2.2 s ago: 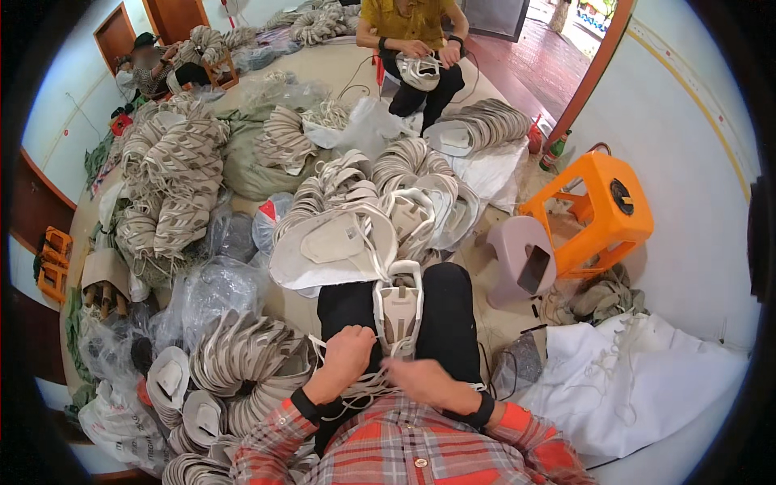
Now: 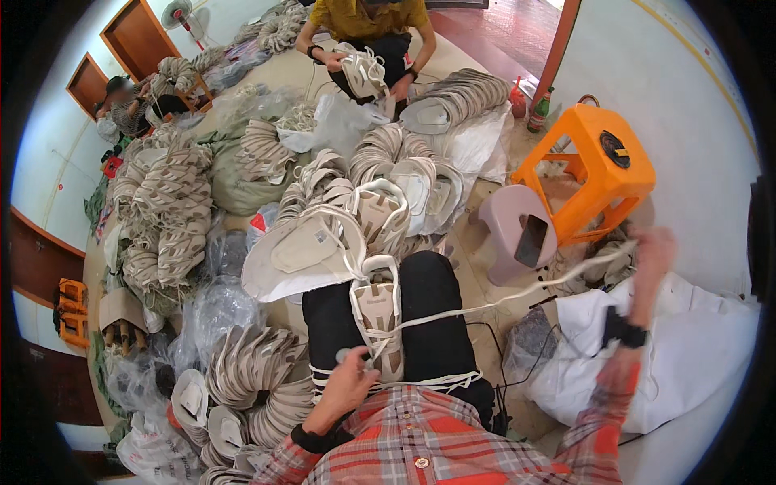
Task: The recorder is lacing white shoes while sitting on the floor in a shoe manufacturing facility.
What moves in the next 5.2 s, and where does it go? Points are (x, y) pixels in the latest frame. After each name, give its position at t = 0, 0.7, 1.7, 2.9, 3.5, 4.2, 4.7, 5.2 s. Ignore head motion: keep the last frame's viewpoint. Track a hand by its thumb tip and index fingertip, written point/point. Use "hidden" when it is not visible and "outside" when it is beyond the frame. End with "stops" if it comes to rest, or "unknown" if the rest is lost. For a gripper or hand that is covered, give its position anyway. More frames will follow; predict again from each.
beige and white shoe upper: (378, 320) (380, 302) (385, 313) (318, 293) (383, 321) stops
white shoelace: (406, 324) (393, 320) (387, 322) (105, 284) (404, 323) (388, 331) stops
left hand: (374, 373)/(367, 355) (392, 323)/(394, 321) (362, 309)/(363, 304) unknown
right hand: (647, 237)/(639, 238) (409, 331)/(410, 318) (419, 323)/(415, 315) (179, 293)/(195, 311) (500, 289)/(498, 278) (399, 326)/(394, 319) (385, 325)/(383, 319) (334, 418)/(326, 409)

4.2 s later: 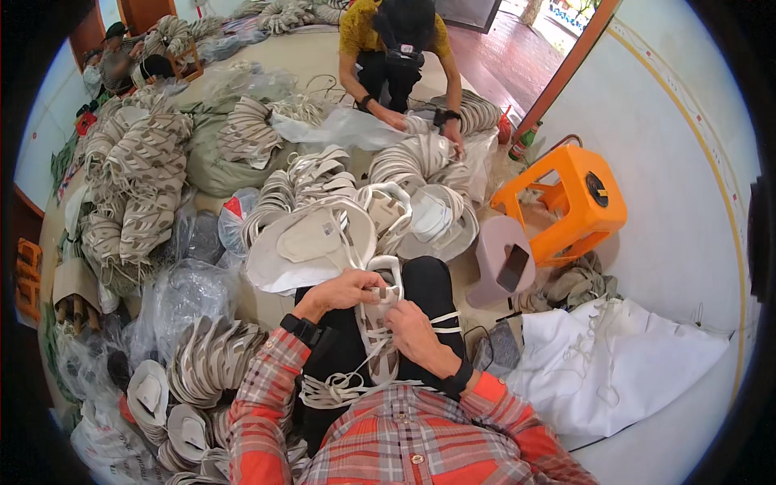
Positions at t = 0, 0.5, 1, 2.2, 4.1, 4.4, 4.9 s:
white shoelace: (383, 332) (379, 330) (394, 327) (362, 323) (361, 319) (338, 328) (324, 348)
left hand: (378, 300)/(384, 294) (379, 298)/(382, 290) (370, 328)/(369, 319) (279, 329)/(278, 324) (323, 325)/(325, 313) (287, 335)/(283, 333) (156, 388)/(156, 384)
right hand: (394, 327)/(389, 320) (380, 326)/(380, 319) (346, 422)/(337, 413) (417, 305)/(417, 298) (401, 320)/(402, 313) (363, 324)/(361, 320) (354, 343)/(365, 346)

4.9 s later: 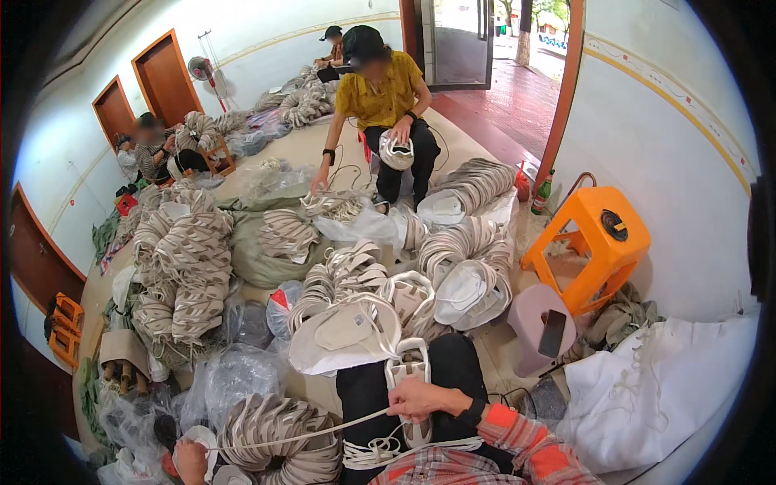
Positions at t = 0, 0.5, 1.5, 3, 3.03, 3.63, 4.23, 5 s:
white shoelace: (364, 418) (402, 416) (405, 408) (428, 384) (429, 383) (429, 417) (425, 415) (402, 382)
left hand: (205, 446)/(206, 443) (330, 388)/(333, 378) (389, 401)/(383, 404) (384, 392)/(385, 377) (389, 392)/(392, 380) (423, 393)/(424, 388) (417, 392)/(423, 382) (374, 368)/(374, 375)
right hand: (388, 412)/(398, 415) outside (407, 388)/(401, 390) (643, 272)/(639, 267) (643, 275)/(639, 269) (443, 392)/(441, 385) (434, 391)/(434, 382) (405, 399)/(413, 391)

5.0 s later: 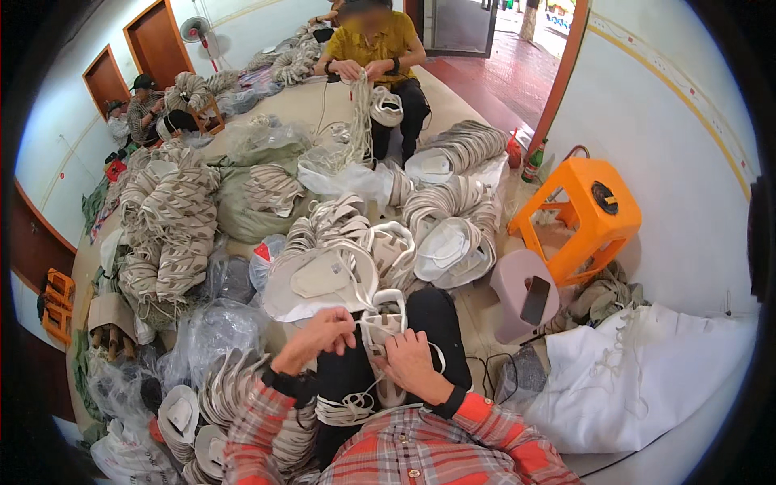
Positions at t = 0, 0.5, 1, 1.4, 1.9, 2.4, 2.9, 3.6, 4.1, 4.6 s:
white shoelace: (378, 339) (353, 337) (368, 344) (379, 349) (343, 366) (383, 365) (385, 380) (382, 382) (366, 340) (389, 335)
left hand: (350, 323)/(350, 330) (254, 328)/(260, 337) (232, 336)/(231, 334) (360, 354)/(359, 353) (237, 379)/(237, 368) (340, 339)/(339, 330) (362, 345)/(358, 347) (367, 345)/(361, 347) (338, 366)/(346, 360) (349, 346)/(347, 336)
right hand: (382, 358)/(391, 350) (406, 379)/(412, 375) (411, 339)/(407, 335) (406, 338)/(401, 336) (366, 367)/(378, 367) (350, 433)/(348, 425) (385, 345)/(384, 338) (377, 341)/(373, 343) (388, 319)/(388, 314) (471, 285)/(470, 286)

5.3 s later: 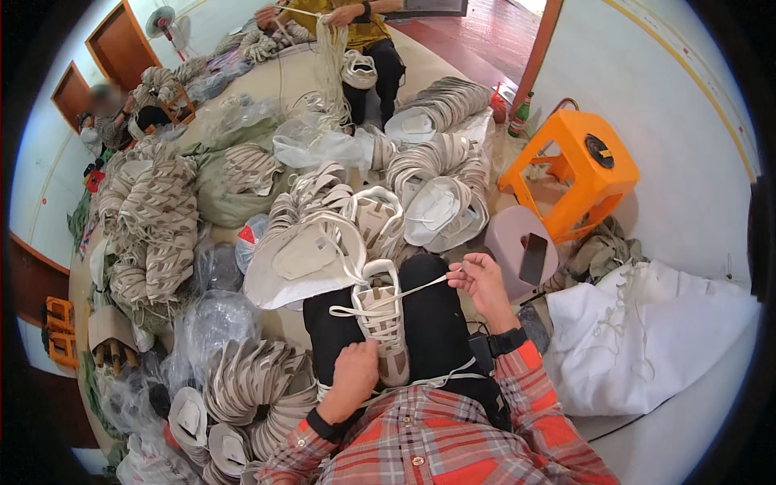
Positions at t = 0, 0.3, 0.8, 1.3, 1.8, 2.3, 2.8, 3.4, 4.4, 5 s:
white shoelace: (381, 307) (373, 320) (348, 364) (342, 369) (337, 360) (296, 355) (342, 379) (381, 331) (378, 320) (385, 319)
left hand: (376, 352)/(373, 352) (329, 353)/(327, 361) (183, 414)/(193, 426) (221, 401)/(218, 391) (264, 376)/(269, 383) (226, 403)/(232, 400) (199, 403)/(199, 402) (365, 349)/(363, 350) (373, 352)/(369, 350) (399, 349)/(401, 333)
right hand: (467, 261)/(467, 257) (427, 296)/(424, 293) (386, 351)/(394, 352) (350, 363)/(357, 361) (319, 353)/(317, 348) (310, 348)/(317, 349) (434, 344)/(433, 344) (387, 352)/(384, 338) (383, 341)/(383, 337) (417, 278)/(410, 277)

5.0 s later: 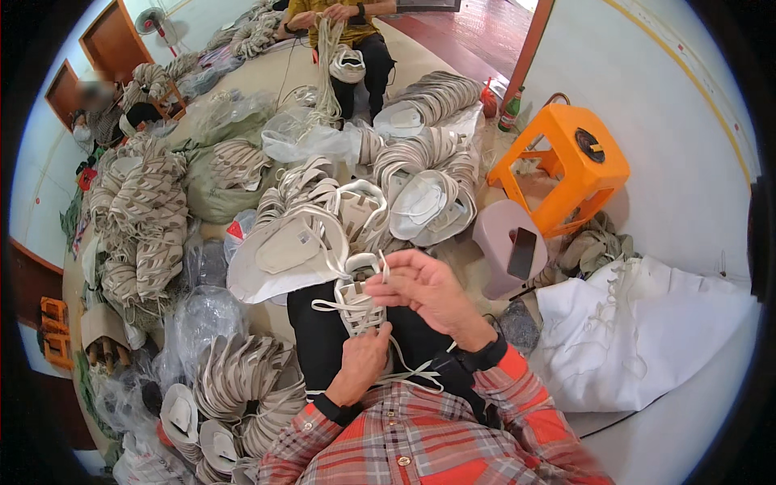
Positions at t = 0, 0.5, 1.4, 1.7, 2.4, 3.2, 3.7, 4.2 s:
white shoelace: (367, 313) (370, 320) (387, 324) (375, 327) (375, 318) (368, 330) (355, 332) (333, 385)
left hand: (383, 343)/(385, 327) (312, 352)/(322, 365) (363, 337)/(362, 322) (373, 336)/(371, 322) (375, 323)/(383, 316) (345, 335)/(347, 342) (98, 366)/(99, 372) (153, 344)/(157, 337)
right hand: (397, 271)/(390, 270) (498, 222)/(492, 218) (539, 263)/(533, 256) (396, 329)/(397, 325) (392, 325)/(388, 317) (402, 332)/(401, 327) (401, 344)/(402, 339) (339, 384)/(338, 377)

